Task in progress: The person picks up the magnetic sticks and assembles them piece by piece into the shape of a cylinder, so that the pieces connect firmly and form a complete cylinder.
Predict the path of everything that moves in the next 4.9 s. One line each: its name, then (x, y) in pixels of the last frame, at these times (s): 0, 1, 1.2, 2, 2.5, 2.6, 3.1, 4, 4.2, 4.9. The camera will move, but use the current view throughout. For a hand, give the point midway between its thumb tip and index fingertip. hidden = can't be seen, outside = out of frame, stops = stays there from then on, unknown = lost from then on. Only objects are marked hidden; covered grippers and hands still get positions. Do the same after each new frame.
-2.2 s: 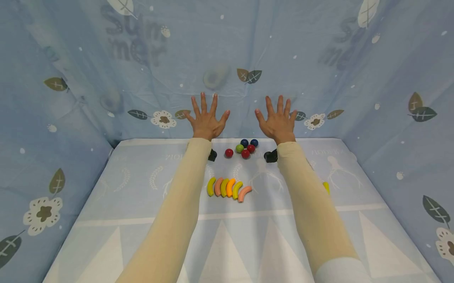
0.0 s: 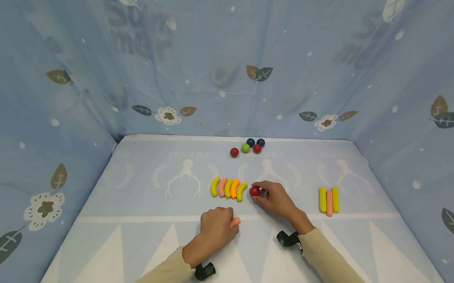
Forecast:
pink curved magnetic stick: (235, 222) (235, 221) (232, 221) (225, 225) (227, 239) (227, 240) (218, 244) (221, 252) stops
red magnetic ball: (255, 191) (245, 216) (242, 215) (231, 214) (230, 214) (227, 215) hidden hidden hidden (220, 235)
yellow curved magnetic stick: (240, 191) (240, 191) (240, 191) (246, 202) (243, 206) (241, 206) (232, 209) (227, 214) stops
red magnetic ball: (234, 153) (234, 153) (234, 153) (234, 153) (234, 153) (234, 153) (234, 153) (240, 163) (243, 179) (239, 210)
left hand: (230, 225) (232, 223) (229, 224) (224, 223) (228, 213) (229, 210) (224, 213) stops
right hand: (251, 193) (241, 218) (240, 209) (243, 203) (238, 209) (235, 209) (238, 179) (237, 166) (239, 181) (236, 209)

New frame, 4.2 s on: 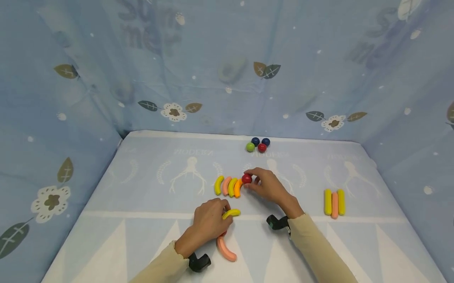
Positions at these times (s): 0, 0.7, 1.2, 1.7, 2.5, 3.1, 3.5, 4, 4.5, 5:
pink curved magnetic stick: (224, 251) (224, 251) (228, 259) (231, 260) (233, 262) (234, 266) (234, 266) (234, 266) (240, 259) (246, 253)
red magnetic ball: hidden (223, 234) (218, 241) (220, 243) (219, 246) (218, 251) (218, 251) (218, 251) (225, 257) (233, 264)
yellow curved magnetic stick: (231, 212) (228, 212) (222, 218) (223, 218) (215, 238) (215, 242) (214, 243) (213, 245) (209, 249) (216, 253)
red magnetic ball: (247, 178) (243, 210) (233, 212) (233, 212) (231, 214) (230, 215) hidden hidden hidden (215, 235)
orange curved magnetic stick: (238, 188) (238, 188) (240, 194) (248, 205) (240, 205) (241, 208) (240, 209) (238, 209) (230, 213) (231, 216)
red magnetic ball: (262, 147) (262, 147) (262, 147) (262, 147) (261, 148) (256, 181) (260, 207) (253, 213) (243, 213) (243, 218)
left hand: (227, 215) (226, 215) (218, 222) (218, 222) (232, 210) (232, 214) (231, 213) (229, 215) (222, 219) (229, 218)
right hand: (243, 180) (239, 208) (238, 195) (242, 207) (258, 150) (252, 183) (253, 209) (248, 217) unknown

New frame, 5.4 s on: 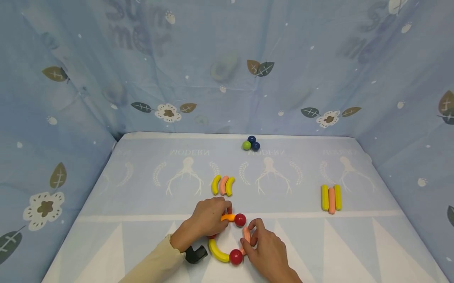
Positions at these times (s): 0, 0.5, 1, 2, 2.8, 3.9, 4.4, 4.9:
pink curved magnetic stick: (247, 238) (247, 234) (250, 227) (263, 214) stops
red magnetic ball: (236, 256) (240, 256) (248, 251) (267, 232) stops
yellow curved magnetic stick: (216, 252) (220, 254) (229, 255) (252, 242) stops
red magnetic ball: (211, 237) (214, 238) (217, 240) (236, 232) stops
orange curved magnetic stick: (227, 218) (227, 218) (228, 218) (238, 208) (238, 209) (241, 215) stops
red magnetic ball: (240, 219) (240, 219) (240, 216) (248, 205) stops
yellow straight magnetic stick: (325, 197) (325, 197) (325, 197) (325, 197) (281, 189) (253, 195) stops
green magnetic ball: (247, 145) (247, 145) (247, 145) (247, 145) (247, 145) (247, 145) (248, 145) (247, 159)
left hand: (226, 219) (227, 219) (227, 220) (237, 211) (237, 212) (243, 173) (245, 147) (248, 161)
right hand: (243, 236) (245, 234) (250, 226) (290, 199) (282, 196) (246, 205) stops

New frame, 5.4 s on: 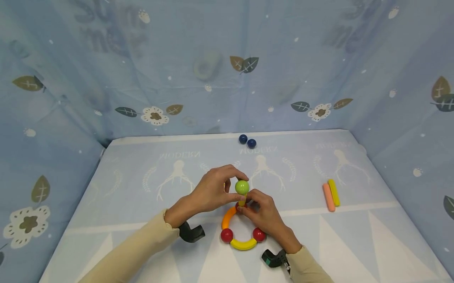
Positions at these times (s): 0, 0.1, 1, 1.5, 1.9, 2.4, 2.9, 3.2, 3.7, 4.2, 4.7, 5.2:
pink straight magnetic stick: (328, 197) (328, 197) (328, 197) (327, 194) (303, 203) (269, 220) (263, 227) stops
blue magnetic ball: (252, 143) (252, 143) (252, 143) (252, 143) (252, 143) (252, 143) (252, 143) (252, 143) (252, 143) (252, 143) (256, 162) (274, 200)
left hand: (244, 190) (245, 191) (242, 205) (243, 206) (242, 205) (242, 205) (242, 205) (241, 206) stops
right hand: (238, 206) (238, 206) (262, 200) (328, 201) (305, 209) (265, 226) (258, 234) (257, 233) (264, 211) (249, 141) (253, 164) (269, 203)

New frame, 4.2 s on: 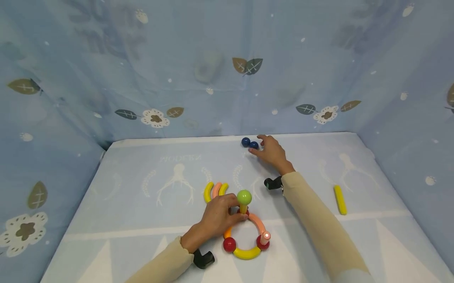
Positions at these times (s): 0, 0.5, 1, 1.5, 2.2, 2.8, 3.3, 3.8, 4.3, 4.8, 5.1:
blue magnetic ball: (254, 146) (259, 166) (278, 209) (272, 232) stops
yellow curved magnetic stick: (223, 189) (223, 189) (223, 189) (223, 189) (223, 189) (224, 192) (249, 183) (267, 195) (269, 202) (268, 204) (266, 203)
right hand: (252, 144) (256, 168) (274, 213) (267, 236) (263, 200) (225, 194) (246, 187) (259, 195) (260, 203) stops

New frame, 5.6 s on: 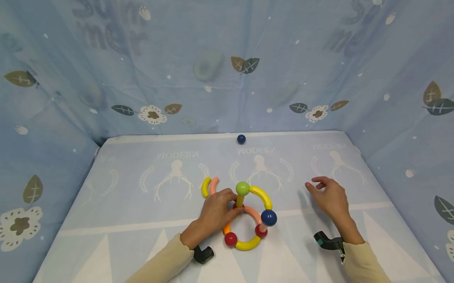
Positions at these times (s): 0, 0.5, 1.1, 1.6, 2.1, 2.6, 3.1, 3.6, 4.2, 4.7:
yellow straight magnetic stick: (321, 192) (313, 192) (268, 245) (234, 235) (234, 239) stops
blue magnetic ball: (241, 139) (241, 139) (241, 139) (241, 139) (241, 139) (241, 139) (241, 139) (245, 146) (232, 163) (231, 196)
left hand: (240, 208) (240, 208) (240, 208) (240, 208) (240, 208) (217, 189) (224, 161) (242, 146) (232, 166) (231, 199)
right hand: (307, 183) (312, 196) (257, 245) (227, 243) (251, 238) (258, 232) stops

